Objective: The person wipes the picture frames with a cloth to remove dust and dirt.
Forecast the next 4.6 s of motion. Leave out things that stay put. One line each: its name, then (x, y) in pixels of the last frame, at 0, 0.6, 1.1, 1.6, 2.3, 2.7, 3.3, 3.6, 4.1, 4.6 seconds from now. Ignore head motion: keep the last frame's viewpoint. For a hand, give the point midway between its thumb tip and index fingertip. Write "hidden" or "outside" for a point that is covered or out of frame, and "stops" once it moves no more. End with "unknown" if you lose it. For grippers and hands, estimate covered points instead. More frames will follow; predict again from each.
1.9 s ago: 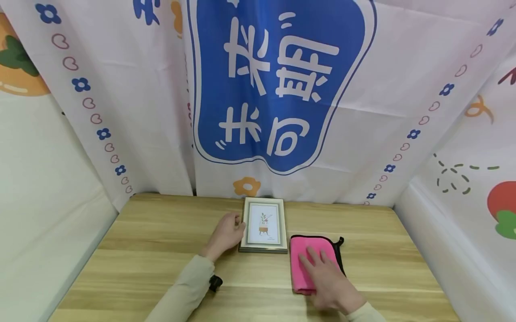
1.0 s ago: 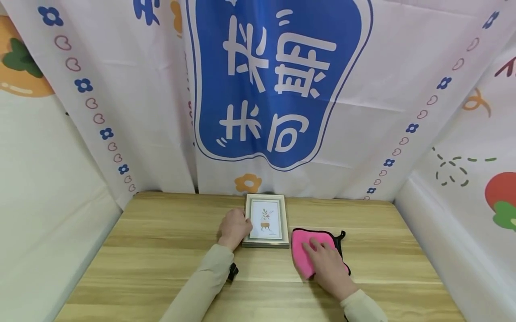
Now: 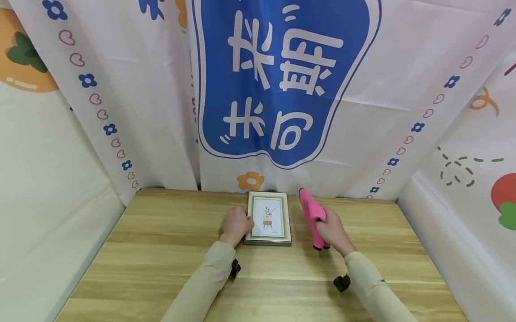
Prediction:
pink cloth with black trim: (313, 217) (297, 206) (297, 209) (297, 216) (299, 231) (301, 241) (309, 248) (311, 221) (301, 210) (293, 210)
right hand: (306, 210) (290, 204) (287, 207) (286, 212) (289, 226) (291, 237) (301, 239) (304, 215) (295, 206) (285, 210)

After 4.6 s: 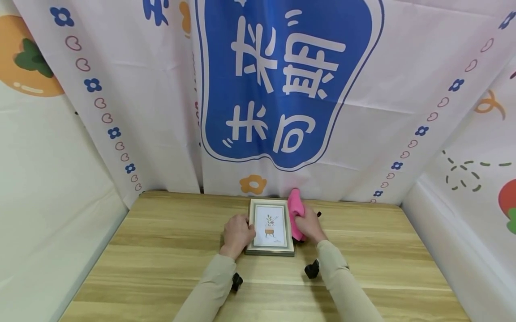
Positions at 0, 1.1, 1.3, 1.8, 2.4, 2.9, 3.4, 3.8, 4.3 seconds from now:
pink cloth with black trim: (296, 214) (300, 228) (299, 230) (301, 239) (305, 254) (312, 248) (311, 217) (299, 212) (297, 212)
right hand: (287, 214) (290, 227) (291, 228) (292, 237) (296, 250) (304, 237) (303, 209) (285, 208) (279, 214)

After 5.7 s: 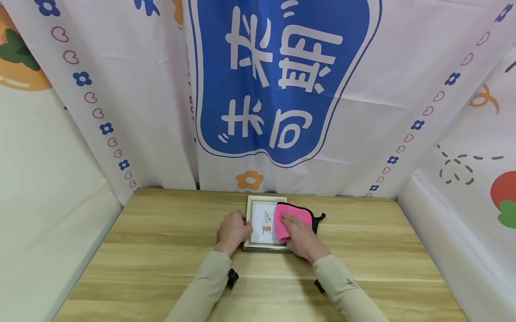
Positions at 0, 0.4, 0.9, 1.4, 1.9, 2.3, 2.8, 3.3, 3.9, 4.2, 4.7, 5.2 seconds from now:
pink cloth with black trim: (293, 223) (295, 229) (294, 236) (302, 222) (294, 212) (293, 212) (293, 218) (294, 223) (295, 233) (296, 236) (297, 243) (301, 249)
right hand: (275, 228) (280, 233) (282, 240) (293, 213) (280, 208) (277, 212) (278, 217) (279, 223) (281, 234) (282, 238) (283, 243) (287, 248)

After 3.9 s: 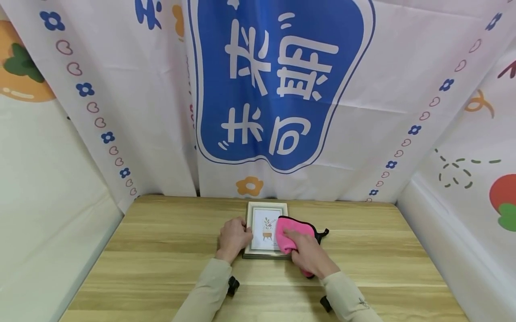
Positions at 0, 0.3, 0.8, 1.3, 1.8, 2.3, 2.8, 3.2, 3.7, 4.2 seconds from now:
pink cloth with black trim: (296, 238) (296, 241) (298, 248) (302, 254) (315, 234) (303, 204) (294, 206) (289, 207) (284, 205) (276, 204)
right hand: (282, 239) (283, 244) (284, 248) (288, 253) (307, 226) (296, 200) (280, 205) (274, 206) (267, 207) (259, 208)

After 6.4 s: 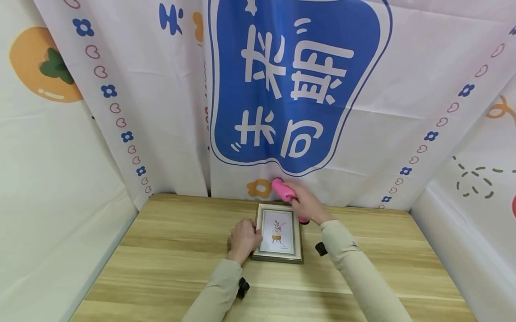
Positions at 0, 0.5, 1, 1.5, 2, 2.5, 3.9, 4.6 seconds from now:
pink cloth with black trim: (289, 196) (302, 201) (309, 212) (304, 210) (291, 208) (282, 207) (272, 207) (300, 199)
right hand: (278, 191) (294, 195) (295, 209) (287, 208) (274, 209) (264, 209) (256, 207) (293, 188)

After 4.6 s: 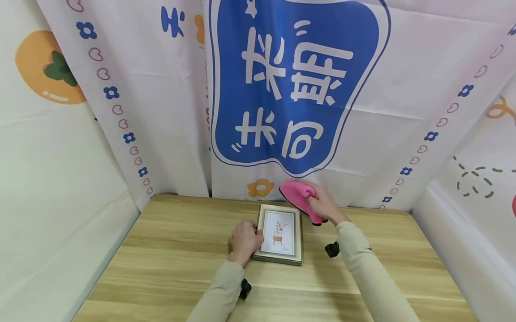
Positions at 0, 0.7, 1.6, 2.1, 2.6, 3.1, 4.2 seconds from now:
pink cloth with black trim: (301, 199) (305, 216) (296, 214) (290, 214) (280, 213) (269, 210) (306, 198)
right hand: (294, 189) (287, 215) (278, 218) (272, 219) (263, 215) (253, 209) (302, 192)

